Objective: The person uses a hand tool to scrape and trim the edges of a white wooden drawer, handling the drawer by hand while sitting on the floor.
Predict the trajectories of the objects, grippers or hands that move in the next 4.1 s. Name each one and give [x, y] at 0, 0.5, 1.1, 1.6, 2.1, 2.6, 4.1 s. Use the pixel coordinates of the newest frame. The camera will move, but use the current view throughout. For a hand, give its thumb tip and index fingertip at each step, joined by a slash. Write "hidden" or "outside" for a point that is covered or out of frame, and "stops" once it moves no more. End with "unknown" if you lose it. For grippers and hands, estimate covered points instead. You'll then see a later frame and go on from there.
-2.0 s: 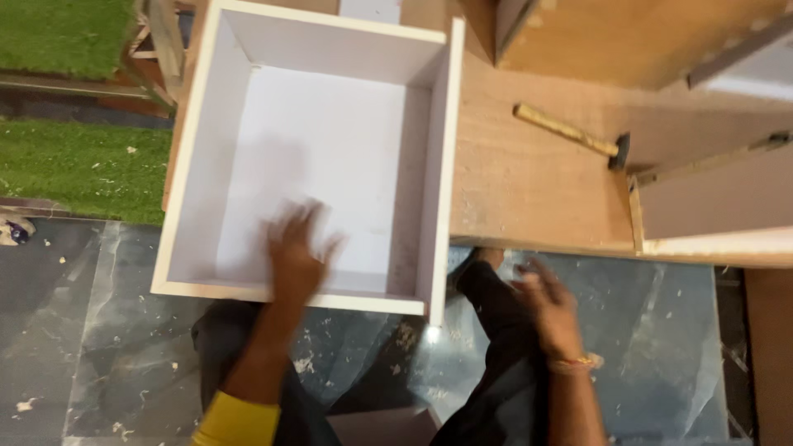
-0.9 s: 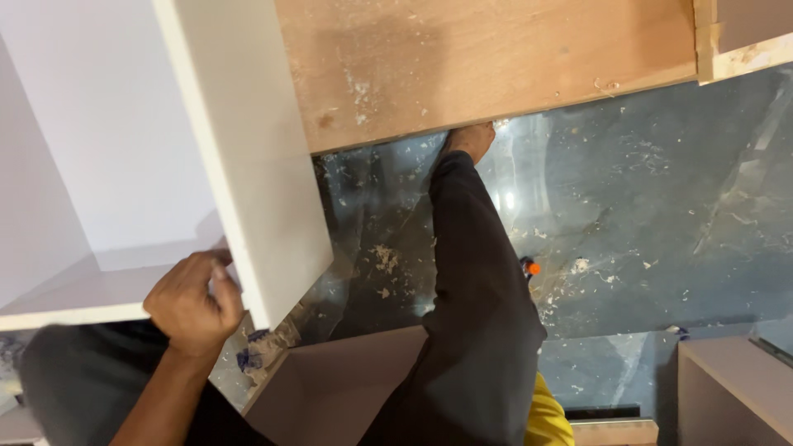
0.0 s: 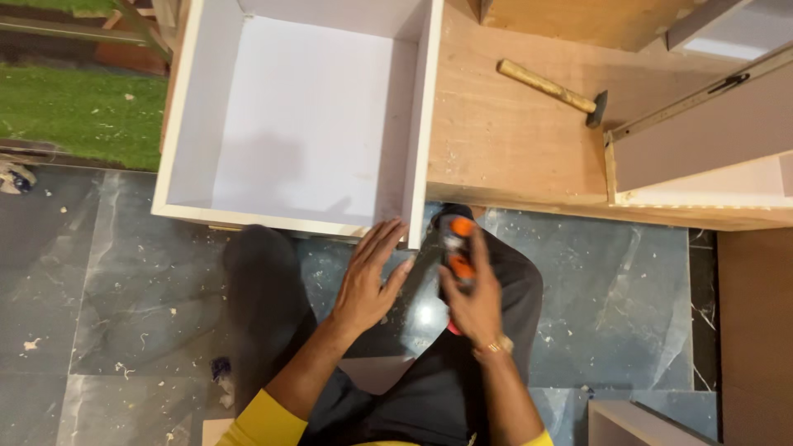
small hand plane with orange knobs: [457, 263] [424, 242] [439, 92] [437, 116] [428, 186] [414, 291] [426, 242]
left hand: [408, 262]/[401, 224] [423, 221]/[423, 198] [439, 54]/[440, 59] [433, 84]/[435, 78] [422, 156]/[424, 159] [411, 250]/[419, 231] [418, 210]/[429, 188]
right hand: [440, 269]/[476, 224] [413, 237]/[433, 194] [431, 86]/[446, 43] [425, 114]/[440, 76] [418, 179]/[433, 135] [405, 289]/[419, 242] [412, 249]/[432, 201]

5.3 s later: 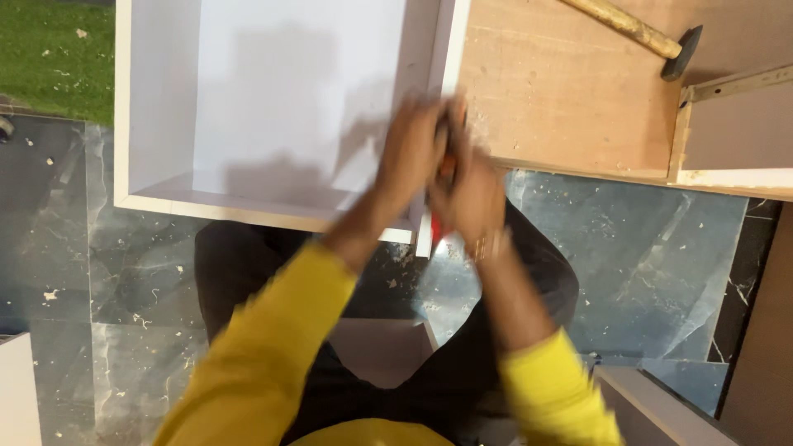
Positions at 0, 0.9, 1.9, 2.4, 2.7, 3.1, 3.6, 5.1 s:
small hand plane with orange knobs: [446, 167] outside outside [420, 304] [459, 60] [428, 256] [456, 100] [450, 126]
left hand: [440, 134]/[451, 115] outside outside [424, 249]/[434, 226] unknown
right hand: [434, 177]/[459, 114] outside outside [407, 297]/[433, 242] [443, 68]/[462, 10] [415, 256]/[439, 202] [429, 111]/[463, 40] [427, 141]/[461, 73]

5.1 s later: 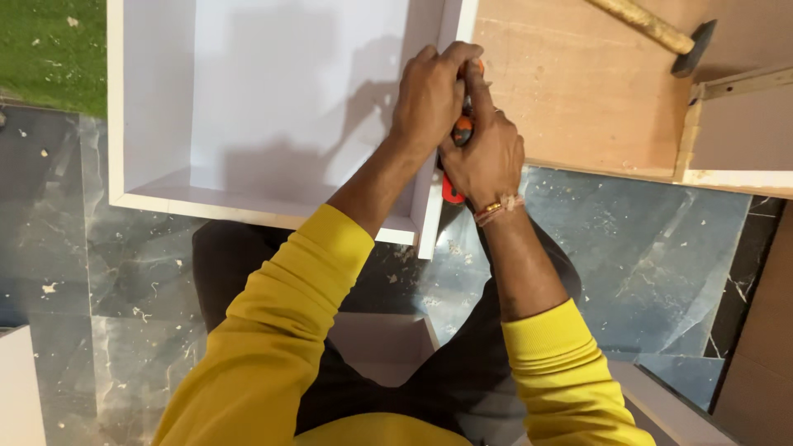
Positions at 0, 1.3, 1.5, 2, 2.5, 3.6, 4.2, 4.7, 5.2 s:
small hand plane with orange knobs: [462, 126] [458, 152] [452, 173] [466, 95] outside outside [453, 183] outside [434, 276]
left hand: [461, 87]/[474, 61] [454, 111]/[467, 86] [453, 130]/[469, 100] [464, 46]/[477, 24] outside outside [483, 181]/[458, 105] outside [463, 287]/[441, 225]
right hand: [439, 141]/[476, 72] [442, 158]/[474, 92] [437, 178]/[469, 113] [455, 98]/[482, 23] outside outside [431, 165]/[463, 114] outside [422, 161]/[453, 117]

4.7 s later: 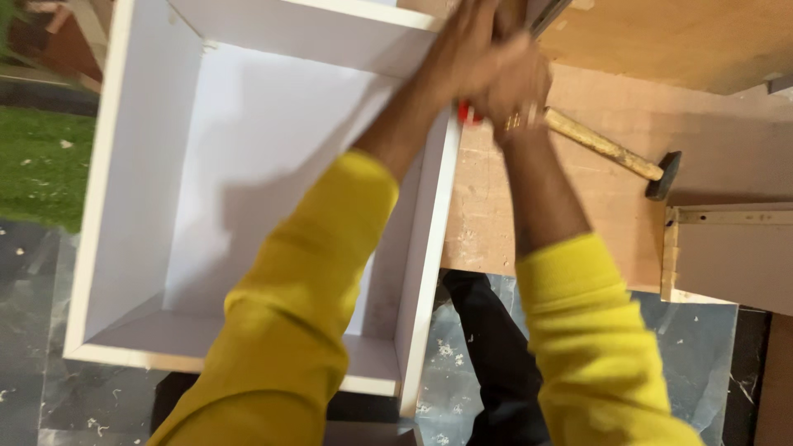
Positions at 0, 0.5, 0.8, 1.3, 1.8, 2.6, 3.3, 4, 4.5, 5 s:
small hand plane with orange knobs: [483, 52] outside [470, 149] [454, 211] [436, 340] [436, 336] [481, 48] [417, 424] [458, 167] [473, 77]
left hand: [528, 32]/outside outside/[424, 404] [504, 138]/[481, 77] [480, 204]/[465, 143] [468, 343]/[441, 277] [461, 336]/[440, 275] [525, 25]/outside [448, 420]/[424, 353] [492, 164]/[468, 103] [503, 98]/[483, 38]
right hand: [462, 54]/[489, 30] [404, 317]/[436, 274] [446, 156]/[479, 106] [429, 218]/[462, 169] [417, 328]/[438, 294] [419, 325]/[440, 287] [454, 59]/[478, 26] [406, 402]/[423, 361] [434, 179]/[465, 123] [446, 90]/[478, 44]

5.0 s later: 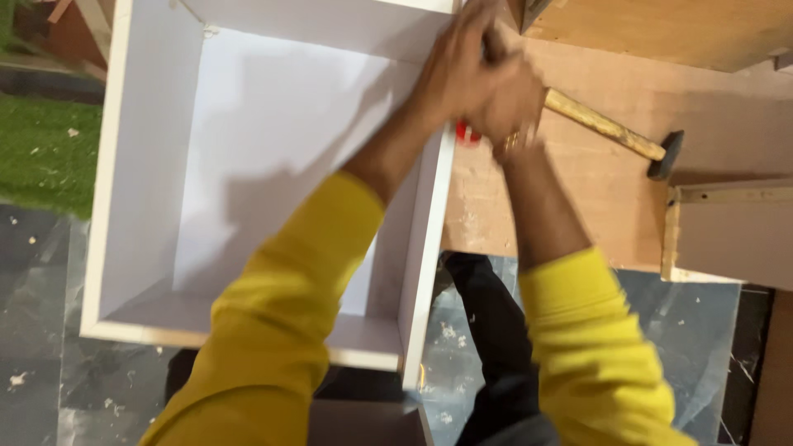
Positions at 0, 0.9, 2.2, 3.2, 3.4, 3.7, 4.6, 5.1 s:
small hand plane with orange knobs: [483, 68] [452, 248] [443, 326] [439, 414] [421, 408] [420, 389] [415, 430] [432, 313]
left hand: [514, 90]/[494, 28] [481, 260]/[460, 198] [476, 331]/[455, 270] [425, 346]/[417, 297] [419, 373]/[430, 341] [415, 338]/[428, 322] [411, 376]/[424, 356] [423, 274]/[437, 252]
right hand: [455, 82]/[489, 34] [431, 256]/[462, 205] [427, 322]/[451, 277] [421, 408]/[452, 362] [404, 412]/[429, 363] [404, 382]/[432, 334] [398, 416]/[428, 369] [414, 318]/[443, 268]

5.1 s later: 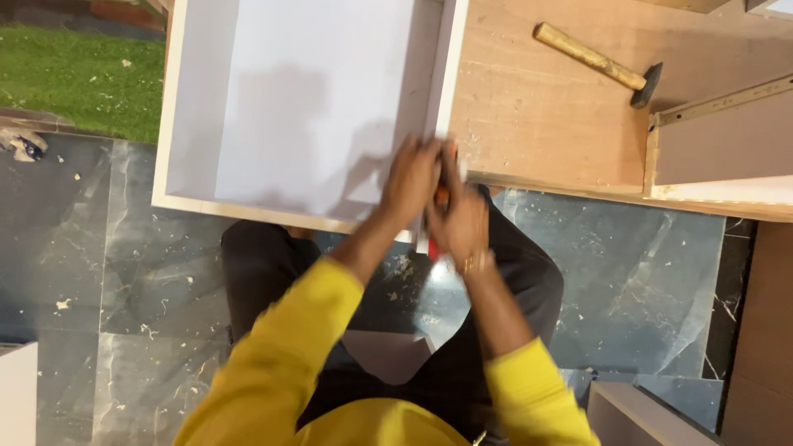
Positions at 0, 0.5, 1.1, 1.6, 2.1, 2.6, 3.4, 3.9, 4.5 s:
small hand plane with orange knobs: [441, 196] [446, 164] [434, 264] [446, 198] [450, 155] [427, 300] [428, 291] [458, 118] [494, 282]
left hand: [433, 166]/[445, 145] [438, 130]/[448, 115] [428, 225]/[437, 206] [438, 168]/[449, 146] [443, 122]/[456, 107] [427, 252]/[433, 232] [425, 246]/[435, 223] [455, 88]/[463, 62] [428, 250]/[413, 181]
right hand: [426, 199]/[450, 151] [433, 167]/[455, 114] [422, 262]/[442, 215] [433, 203]/[454, 155] [436, 157]/[458, 108] [413, 292]/[436, 247] [416, 282]/[439, 237] [442, 121]/[464, 70] [484, 278]/[509, 241]

